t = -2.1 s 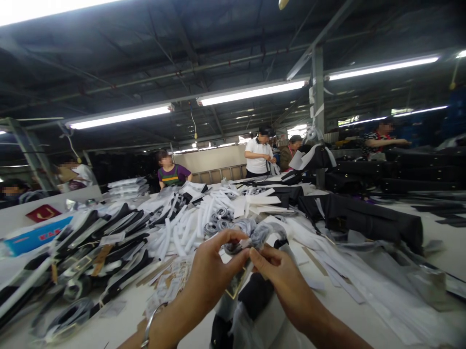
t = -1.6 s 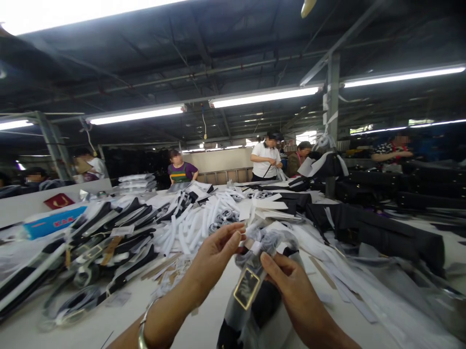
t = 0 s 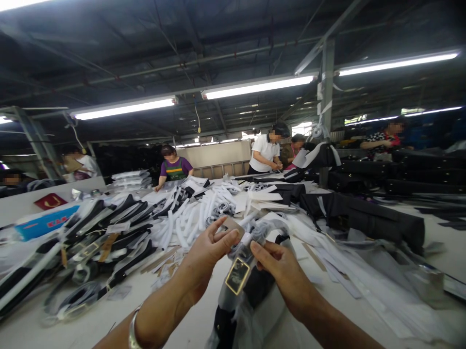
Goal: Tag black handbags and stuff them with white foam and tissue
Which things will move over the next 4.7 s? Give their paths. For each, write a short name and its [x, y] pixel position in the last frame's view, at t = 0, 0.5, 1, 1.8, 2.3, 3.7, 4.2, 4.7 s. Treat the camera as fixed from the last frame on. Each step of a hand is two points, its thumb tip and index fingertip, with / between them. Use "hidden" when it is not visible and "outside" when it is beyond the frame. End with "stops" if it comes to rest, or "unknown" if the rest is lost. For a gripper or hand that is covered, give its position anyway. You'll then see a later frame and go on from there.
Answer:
black handbag with plastic-wrapped strap: [251, 289] [254, 294] [258, 296] [255, 294] [266, 287] [276, 277] stops
small cardboard piece: [232, 229] [239, 228] [255, 245] [253, 245] [255, 243] [245, 243] stops
left hand: [237, 228]/[228, 219] [256, 246]/[251, 236] [255, 247]/[252, 237] [247, 243]/[249, 251] [246, 262]/[250, 234] [251, 241]/[237, 239] unknown
right hand: [252, 243]/[248, 257] [254, 241]/[252, 261] [267, 254]/[254, 242] [255, 244]/[259, 257] [258, 242]/[252, 249] [411, 249]/[410, 251] [461, 278]/[458, 285] [450, 293]/[447, 298]

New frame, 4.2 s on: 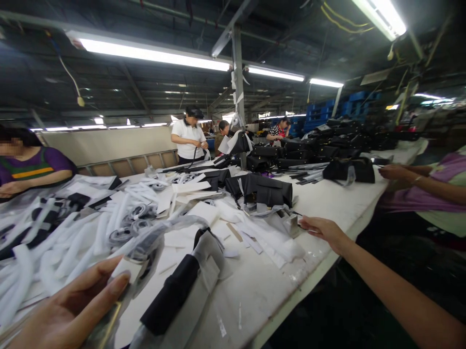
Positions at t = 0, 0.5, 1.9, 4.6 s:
black handbag with plastic-wrapped strap: [177, 291] [177, 291] [154, 327] [149, 324]
small cardboard piece: [130, 269] [129, 270] [142, 278] [131, 269]
right hand: [302, 217]/[302, 221] [298, 229]/[298, 232] [167, 276]/[160, 277] unknown

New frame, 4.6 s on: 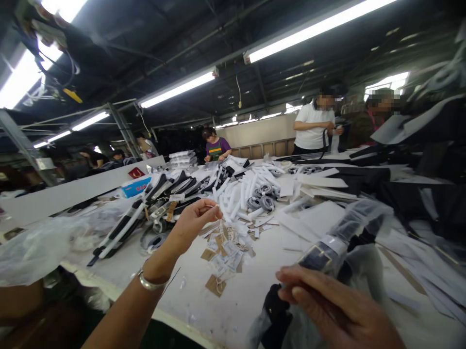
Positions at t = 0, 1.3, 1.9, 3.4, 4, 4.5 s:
brown hang tag with string: [220, 247] [312, 303] [371, 321] [299, 285] [308, 292] [326, 327]
left hand: [220, 207]/[219, 210] [325, 230]/[312, 237] [386, 244]/[370, 225] [300, 274]/[292, 281] [306, 300]/[299, 296] [258, 257]/[260, 263]

